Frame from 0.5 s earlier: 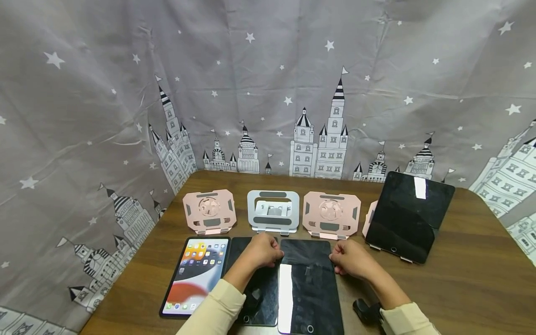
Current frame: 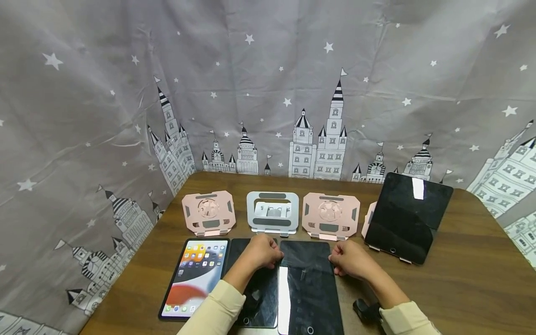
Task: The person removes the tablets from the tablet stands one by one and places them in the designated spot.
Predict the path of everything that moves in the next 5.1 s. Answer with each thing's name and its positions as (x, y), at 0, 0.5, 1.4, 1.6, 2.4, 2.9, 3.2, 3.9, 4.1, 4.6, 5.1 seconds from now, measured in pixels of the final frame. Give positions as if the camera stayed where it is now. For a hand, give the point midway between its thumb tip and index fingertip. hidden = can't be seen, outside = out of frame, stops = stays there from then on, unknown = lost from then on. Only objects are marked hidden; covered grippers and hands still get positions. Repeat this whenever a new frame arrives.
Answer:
left hand: (282, 258) (281, 258) (282, 258) (281, 258) (313, 242) (362, 211) (379, 196) (388, 188) stops
right hand: (334, 262) (333, 263) (333, 266) (333, 268) (368, 243) (439, 221) (453, 214) (451, 205) (451, 206) (452, 211) (457, 209)

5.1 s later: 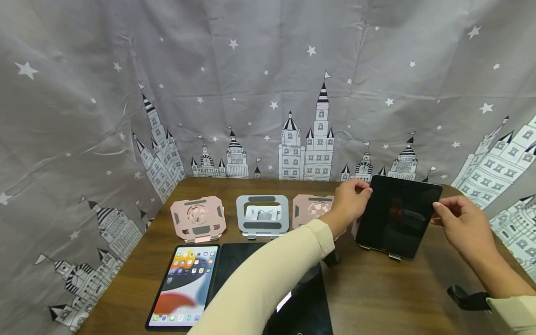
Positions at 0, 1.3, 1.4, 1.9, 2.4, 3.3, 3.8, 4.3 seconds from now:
black tablet: (398, 218) (367, 244) (364, 248) (359, 262) (359, 276) (358, 290) (358, 294) (358, 295)
left hand: (373, 189) (337, 217) (335, 220) (328, 235) (325, 248) (321, 266) stops
right hand: (440, 205) (398, 219) (395, 222) (386, 236) (381, 247) (376, 261) (378, 266) (380, 269)

